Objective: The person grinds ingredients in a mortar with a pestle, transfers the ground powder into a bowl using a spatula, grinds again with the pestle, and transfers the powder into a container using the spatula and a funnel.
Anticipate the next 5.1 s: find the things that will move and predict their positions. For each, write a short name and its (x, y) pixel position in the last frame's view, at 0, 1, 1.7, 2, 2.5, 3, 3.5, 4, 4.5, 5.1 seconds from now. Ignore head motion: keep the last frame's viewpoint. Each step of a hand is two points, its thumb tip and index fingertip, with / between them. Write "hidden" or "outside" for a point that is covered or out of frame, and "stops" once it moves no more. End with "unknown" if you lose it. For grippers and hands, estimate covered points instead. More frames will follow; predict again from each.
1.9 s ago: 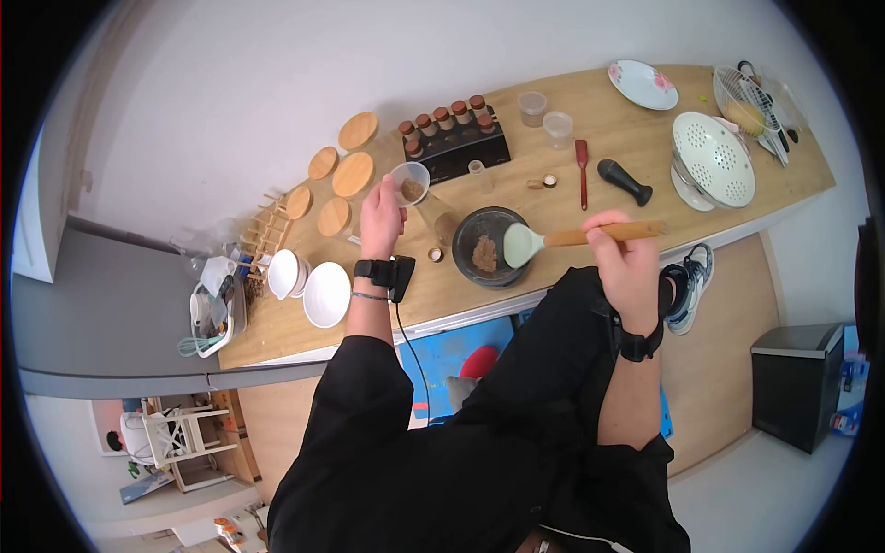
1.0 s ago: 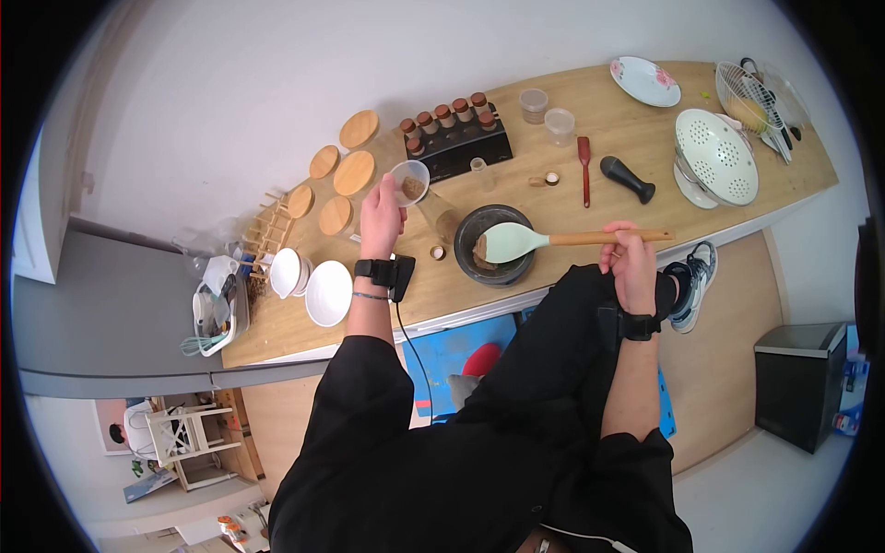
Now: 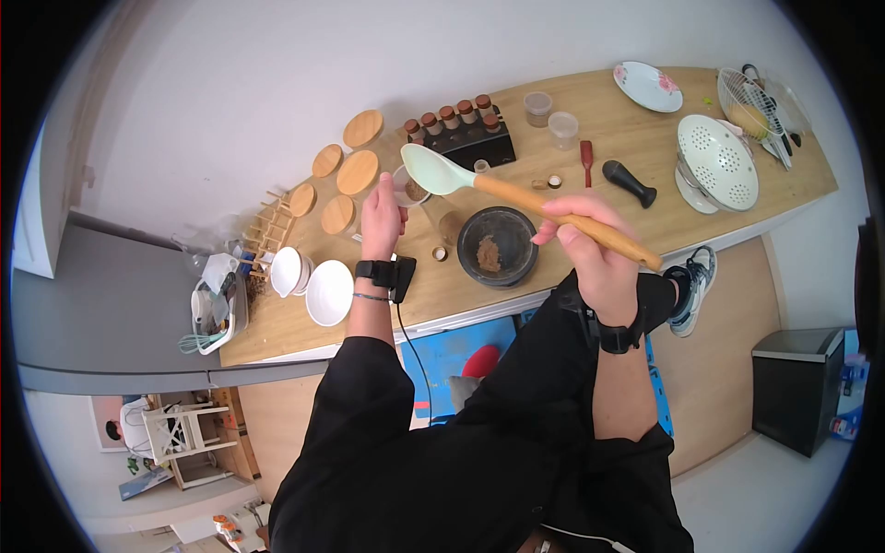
mint green silicone spatula with wooden handle: (509, 192) (561, 234) (575, 238) (579, 199) (504, 186) (579, 225) (528, 225) (506, 214) (492, 214) (468, 213)
left hand: (385, 173)/(405, 192) (389, 175)/(408, 193) (387, 174)/(406, 192) (387, 173)/(406, 192) (385, 173)/(404, 192) (380, 181)/(399, 200) (400, 242)/(415, 262) (393, 231)/(410, 249) (382, 236)/(399, 252) (379, 237)/(398, 255)
right hand: (558, 229)/(547, 208) (593, 221)/(583, 226) (628, 217)/(611, 227) (649, 189)/(628, 199) (546, 182)/(526, 189) (646, 223)/(622, 227) (537, 215)/(540, 220) (512, 203)/(514, 212) (506, 196)/(502, 205) (468, 189)/(478, 195)

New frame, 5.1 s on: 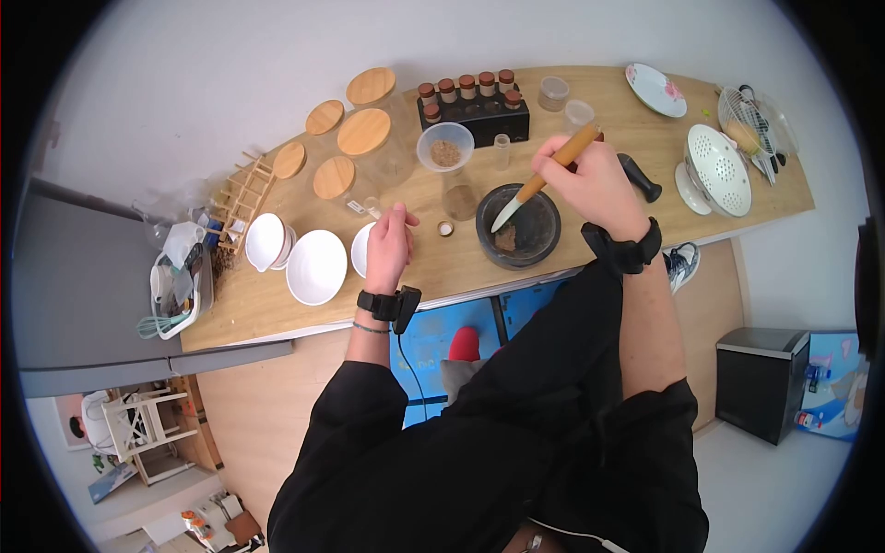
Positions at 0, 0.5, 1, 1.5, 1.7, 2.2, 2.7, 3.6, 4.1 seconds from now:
mint green silicone spatula with wooden handle: (534, 185) (538, 227) (571, 227) (547, 189) (564, 193) (557, 193) (589, 182) (621, 145) (580, 190)
left hand: (398, 204)/(415, 226) (404, 208)/(419, 231) (405, 230)/(422, 254) (411, 207)/(428, 230) (414, 205)/(429, 228) (420, 203)/(435, 226) (423, 200)/(438, 222) (457, 252)/(452, 273) (433, 235)/(439, 250)
right hand: (541, 159)/(544, 168) (531, 237)/(532, 238) (586, 218)/(579, 221) (541, 192)/(550, 197) (558, 172)/(562, 180) (552, 170)/(564, 183) (581, 142)/(585, 170) (613, 145)/(617, 141) (593, 177)/(600, 176)

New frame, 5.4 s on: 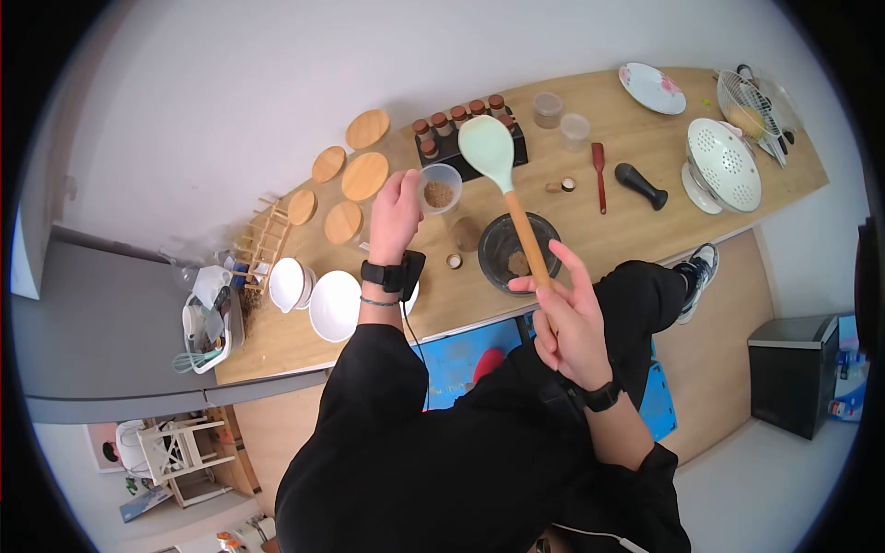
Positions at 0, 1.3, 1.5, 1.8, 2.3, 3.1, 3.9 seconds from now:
mint green silicone spatula with wooden handle: (517, 214) (494, 200) (491, 204) (507, 220) (557, 211) (524, 253) (526, 258)
right hand: (546, 289)/(544, 252) (540, 275)/(531, 225) (541, 281)/(530, 229) (566, 301)/(554, 247) (602, 306)/(601, 254) (555, 317)/(554, 291) outside

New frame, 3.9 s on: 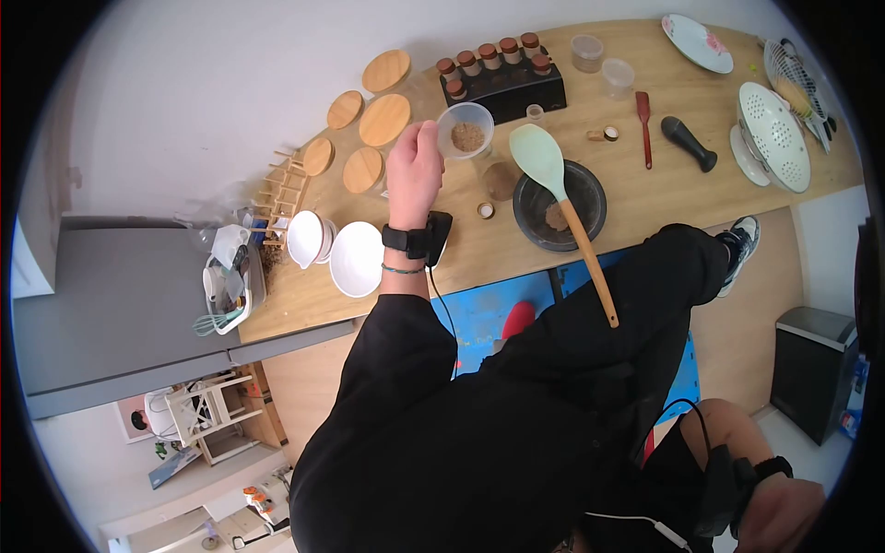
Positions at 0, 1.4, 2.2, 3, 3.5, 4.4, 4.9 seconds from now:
mint green silicone spatula with wooden handle: (568, 213) (567, 209) (559, 146) (538, 160) (529, 164) (555, 161) (539, 175)

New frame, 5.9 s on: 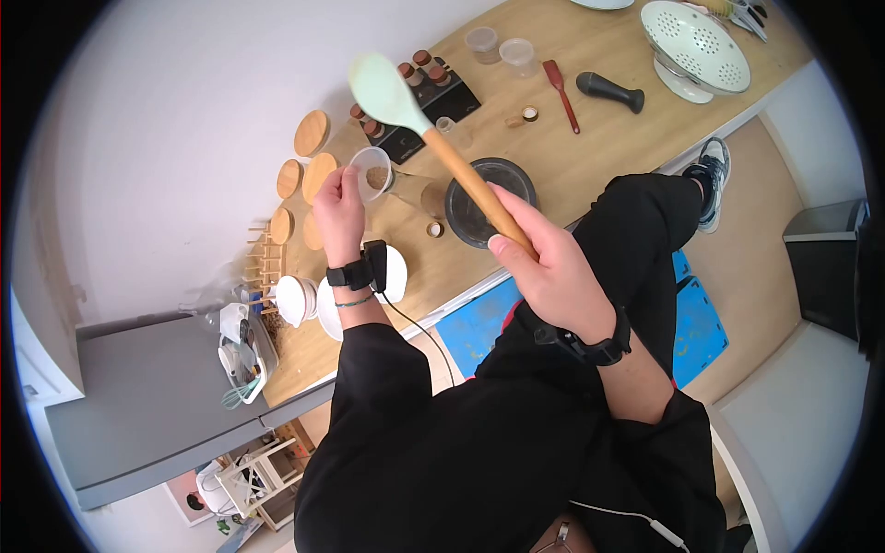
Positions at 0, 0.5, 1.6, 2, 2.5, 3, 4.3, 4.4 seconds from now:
mint green silicone spatula with wooden handle: (442, 149) (436, 186) (449, 181) (445, 187) (461, 176) (468, 174) (520, 161) (521, 161)
left hand: (350, 171)/(356, 172) (351, 170)/(357, 172) (349, 173)/(357, 174) (350, 172)/(355, 175) (348, 175)/(353, 177) (347, 175)/(353, 180) (232, 544)/outside (221, 526)/(227, 536)
right hand: (497, 241)/(493, 188) (483, 250)/(474, 219) (493, 253)/(480, 219) (494, 255)/(483, 220) (495, 255)/(484, 219) (503, 255)/(493, 219) (560, 241)/(551, 203) (563, 244)/(554, 204)

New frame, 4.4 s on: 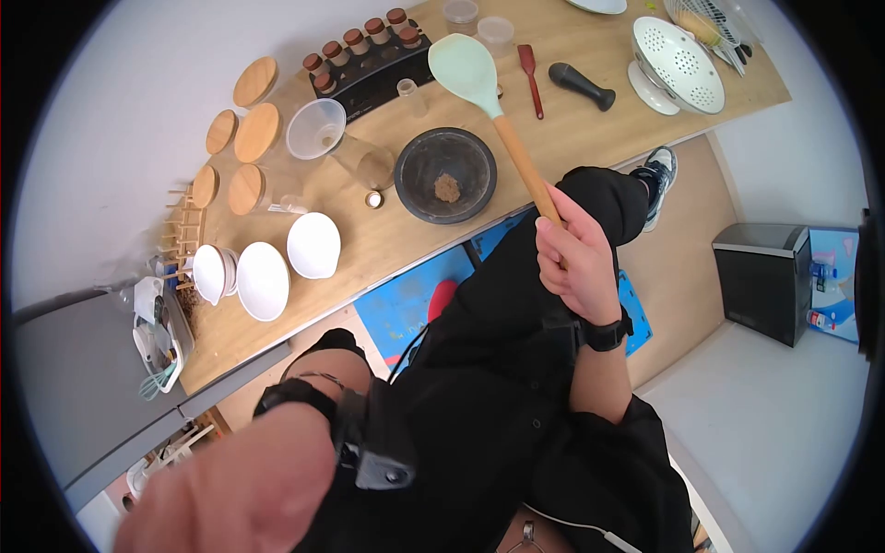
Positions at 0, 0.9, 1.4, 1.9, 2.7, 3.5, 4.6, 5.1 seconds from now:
mint green silicone spatula with wooden handle: (506, 133) (529, 199) (505, 186) (498, 192) (515, 187) (537, 149) (531, 182) (522, 172)
left hand: outside outside (376, 254)/(384, 256) (388, 183)/(387, 174) (284, 173)/(293, 170) (274, 127)/(295, 132) (285, 118)/(298, 128) (288, 115)/(298, 126)
right hand: (542, 225)/(531, 183) (588, 266)/(585, 229) (566, 197)/(560, 174) (550, 205)/(553, 191) (574, 198)/(565, 186) (637, 178)/(616, 157) (562, 191)/(563, 171) (569, 171)/(558, 162)

